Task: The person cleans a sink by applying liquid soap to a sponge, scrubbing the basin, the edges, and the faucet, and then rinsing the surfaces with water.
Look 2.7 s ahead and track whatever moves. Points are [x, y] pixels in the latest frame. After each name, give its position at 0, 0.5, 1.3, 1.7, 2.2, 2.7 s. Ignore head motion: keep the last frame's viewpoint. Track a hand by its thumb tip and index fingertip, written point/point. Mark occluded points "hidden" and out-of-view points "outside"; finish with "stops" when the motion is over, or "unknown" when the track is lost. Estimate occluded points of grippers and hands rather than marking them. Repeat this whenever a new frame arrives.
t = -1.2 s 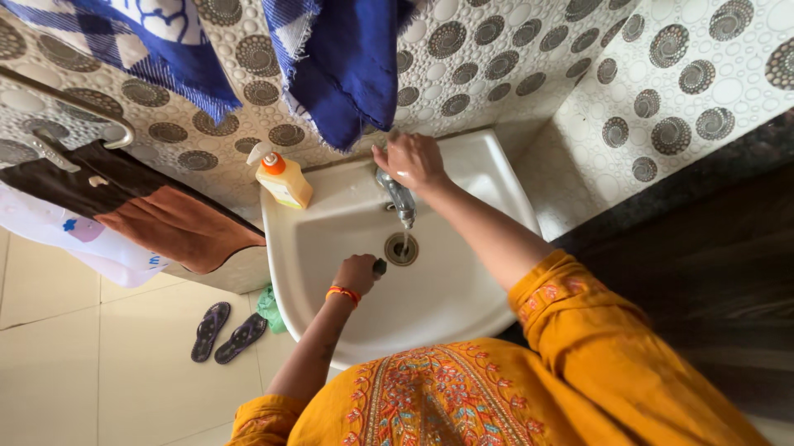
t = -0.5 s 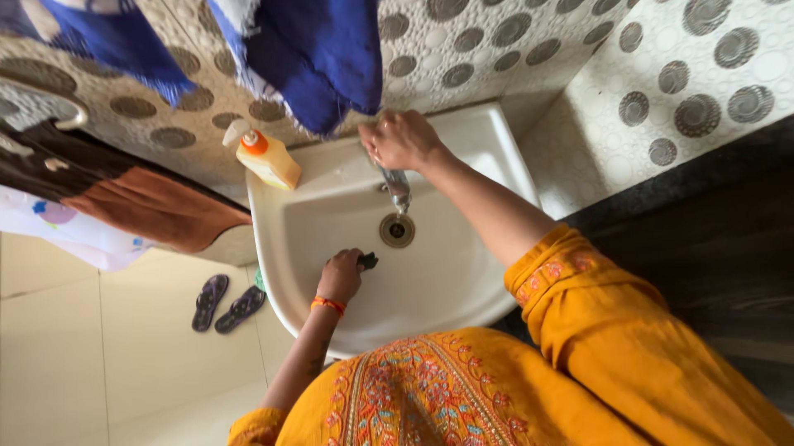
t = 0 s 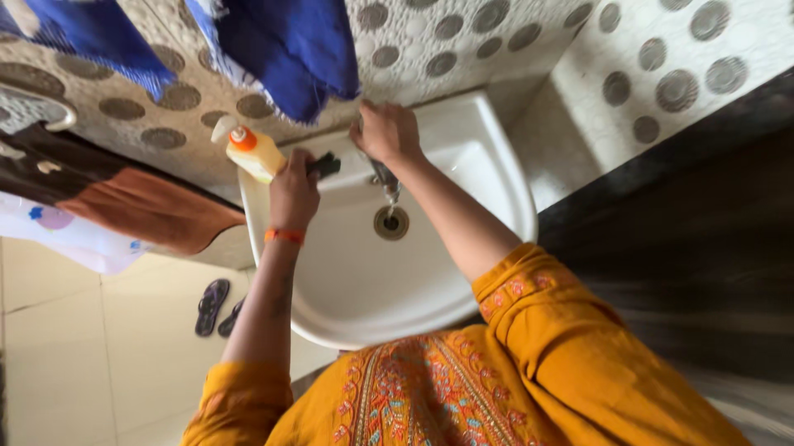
brown and rust hand towel: [124, 195] [124, 195] [124, 195] [112, 223] [94, 227] [99, 244]
left hand: [315, 173]/[311, 160] [347, 168]/[354, 165] [348, 253]/[352, 251] [188, 292]/[182, 281] [219, 260]/[208, 248] [240, 265]/[233, 250]
right hand: [355, 122]/[366, 113] [434, 173]/[433, 185] [342, 252]/[332, 241] [189, 230]/[192, 195] [174, 306]/[153, 296] [174, 306]/[149, 295]

